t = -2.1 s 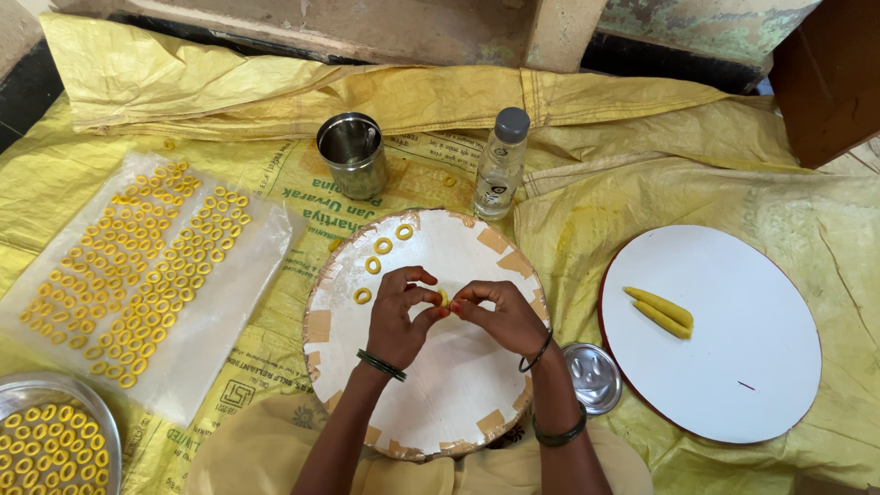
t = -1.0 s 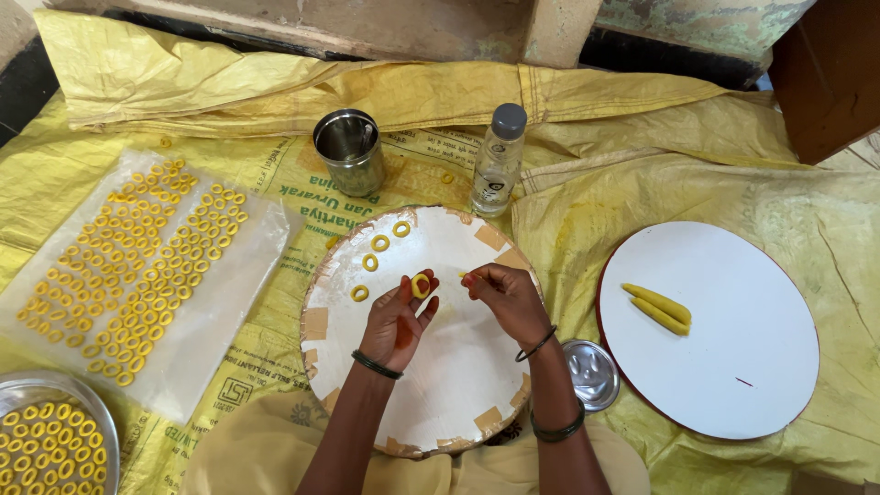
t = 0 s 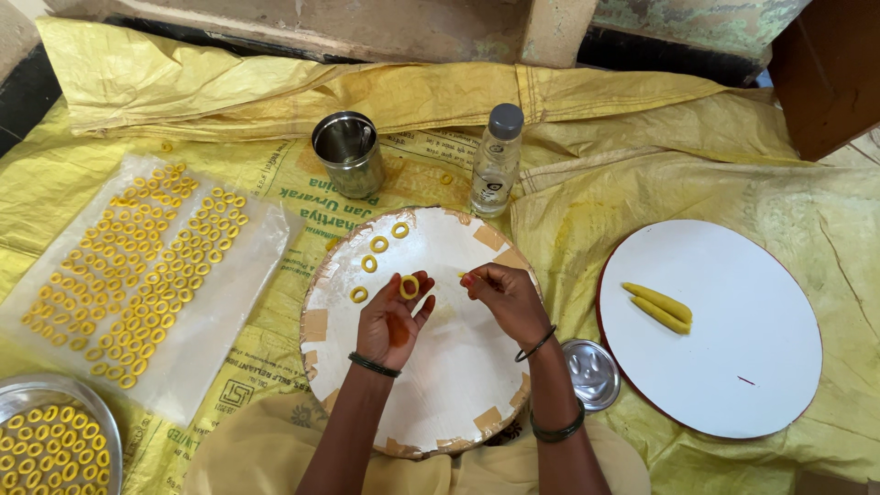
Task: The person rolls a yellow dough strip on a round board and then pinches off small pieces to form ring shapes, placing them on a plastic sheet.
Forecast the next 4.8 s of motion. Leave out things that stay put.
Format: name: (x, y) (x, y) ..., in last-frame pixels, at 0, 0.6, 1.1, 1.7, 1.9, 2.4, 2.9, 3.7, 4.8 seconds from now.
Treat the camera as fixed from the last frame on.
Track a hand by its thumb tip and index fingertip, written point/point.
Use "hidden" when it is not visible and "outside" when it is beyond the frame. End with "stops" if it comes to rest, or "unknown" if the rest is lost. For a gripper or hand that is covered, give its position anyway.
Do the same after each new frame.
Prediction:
small piece of yellow dough: (463, 276) (465, 276) (465, 286) (417, 413) outside outside outside outside outside
left hand: (394, 284)/(403, 282) (413, 281)/(410, 278) (390, 332)/(388, 318) outside outside outside outside outside outside
right hand: (467, 281)/(464, 286) (472, 276)/(466, 284) (475, 299)/(464, 282) (432, 422)/(424, 400) outside outside outside outside outside

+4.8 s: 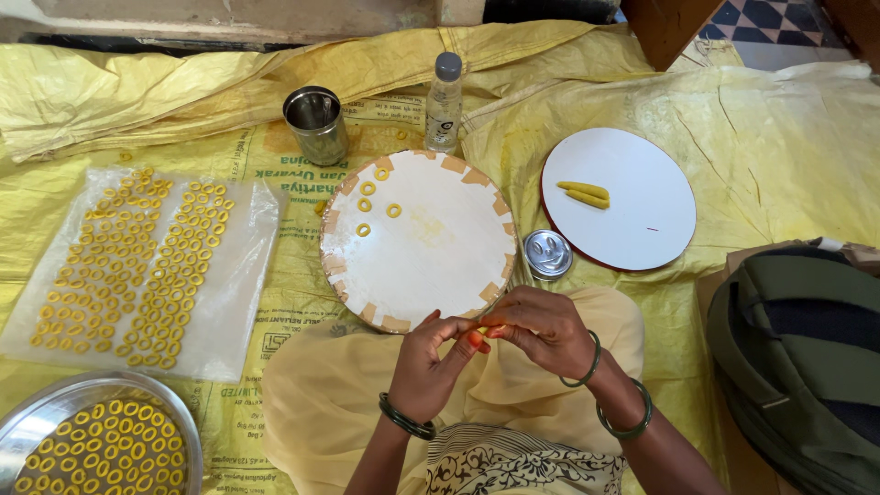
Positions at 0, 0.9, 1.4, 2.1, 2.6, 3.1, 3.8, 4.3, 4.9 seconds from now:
small piece of yellow dough: (483, 330) (488, 318) (487, 314) (484, 308) (482, 312) (486, 303) (468, 284) (468, 285) (472, 292)
left hand: (480, 335)/(483, 343) (480, 325)/(483, 321) (485, 324)/(489, 317) (480, 319)/(483, 317) (488, 319)/(481, 309) (486, 319)/(486, 311) (462, 295)/(471, 280) (462, 295)/(472, 278) (476, 307)/(478, 292)
right hand: (492, 336)/(485, 318) (502, 330)/(490, 304) (502, 314)/(494, 300) (498, 312)/(487, 292) (497, 309)/(489, 295) (504, 296)/(496, 284) (484, 301)/(486, 288) (483, 306)/(484, 294) (484, 305)/(494, 293)

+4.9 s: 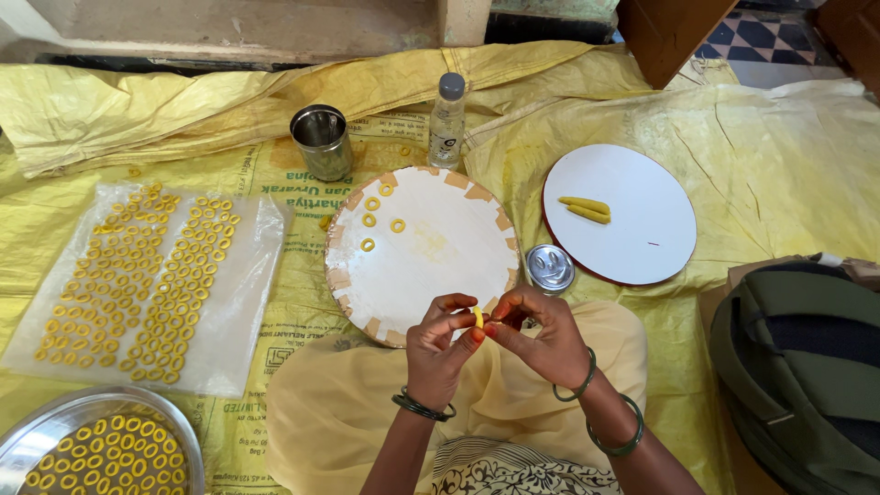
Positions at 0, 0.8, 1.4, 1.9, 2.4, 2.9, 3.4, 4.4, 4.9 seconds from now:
small piece of yellow dough: (477, 316) (450, 298) (448, 287) (443, 291) (440, 299) (438, 303) (442, 288) (458, 295) (443, 288)
left hand: (481, 332)/(483, 316) (442, 309)/(451, 297) (432, 293)/(451, 284) (428, 294)/(443, 292) (428, 291)/(441, 291) (423, 292)/(431, 300) (428, 292)/(443, 286) (467, 307)/(462, 302) (430, 305)/(425, 290)
right hand: (489, 329)/(499, 318) (488, 321)/(489, 314) (487, 297)/(483, 289) (488, 301)/(484, 296) (487, 301)/(483, 296) (487, 308)/(482, 301) (485, 310)/(481, 303) (488, 279)/(459, 284) (457, 289)/(447, 283)

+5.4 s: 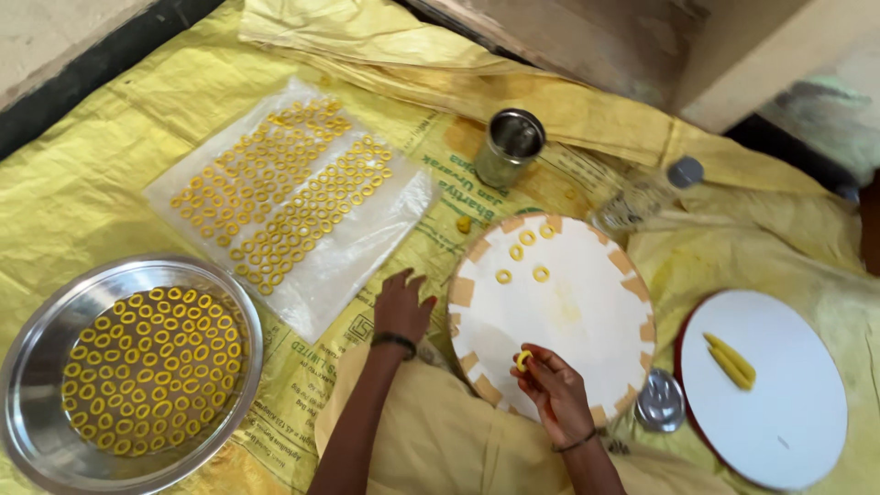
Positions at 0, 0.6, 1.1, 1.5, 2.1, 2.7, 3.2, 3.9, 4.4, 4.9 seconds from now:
small piece of yellow dough: (523, 360) (439, 222) (386, 132) (384, 139) (391, 150) stops
left hand: (434, 301)/(422, 278) (419, 208)/(389, 181) (432, 210)/(411, 187) (434, 207)/(414, 188) (435, 213)/(417, 193) (438, 216)/(417, 195) (431, 208)/(411, 188) (440, 224)/(417, 195) (437, 229)/(416, 206) (429, 228)/(414, 208)
right hand: (534, 360)/(524, 350) (455, 233)/(450, 228) (391, 137)/(392, 132) (390, 143)/(392, 139) (420, 165)/(426, 167) (430, 166)/(428, 158) (428, 188)/(419, 187) (421, 192)/(418, 188) (449, 173)/(446, 168) (529, 222)/(530, 210)

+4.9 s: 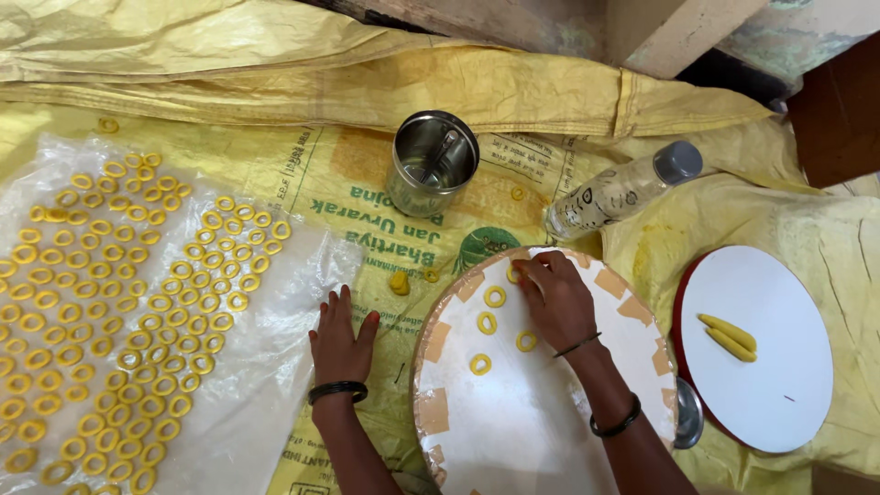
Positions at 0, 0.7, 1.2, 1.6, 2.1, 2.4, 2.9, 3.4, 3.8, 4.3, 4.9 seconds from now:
yellow dough ring: (516, 274) (504, 273) (296, 229) (307, 226) (309, 223) (303, 229) stops
yellow dough ring: (495, 296) (495, 296) (495, 296) (495, 296) (495, 296) (495, 296) (495, 296) (479, 292) (322, 260) (293, 242) (294, 247)
right hand: (524, 283)/(519, 264) (509, 271)/(514, 261) (298, 227)/(295, 216) (313, 221)/(315, 215) (315, 217)/(317, 214) (322, 208)/(325, 201) (507, 283)/(498, 266) (485, 293)/(484, 279) (327, 257)/(326, 248) (300, 234)/(296, 229) (447, 275)/(442, 265)

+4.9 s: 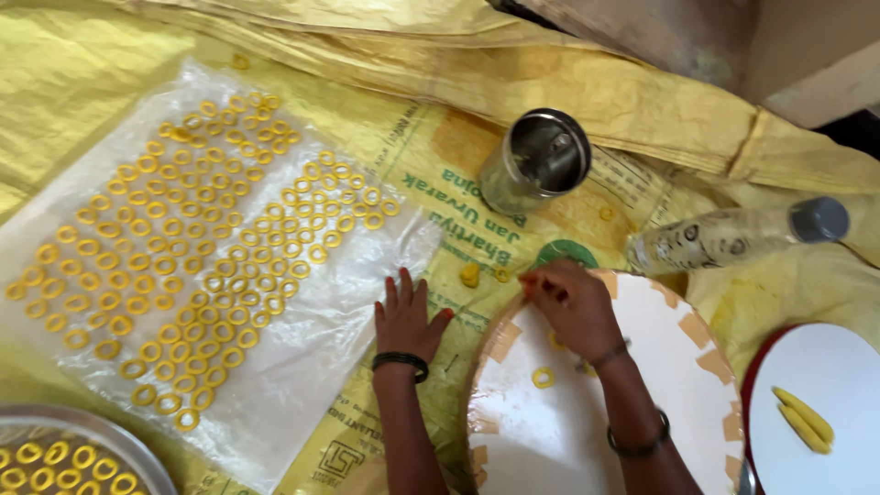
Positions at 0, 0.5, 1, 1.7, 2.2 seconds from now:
yellow dough ring: (557, 338) (562, 353) (409, 248) (377, 223) (357, 242)
right hand: (528, 288)/(523, 276) (564, 352)/(562, 337) (413, 248)/(408, 239) (379, 226)/(372, 216) (585, 426)/(588, 411)

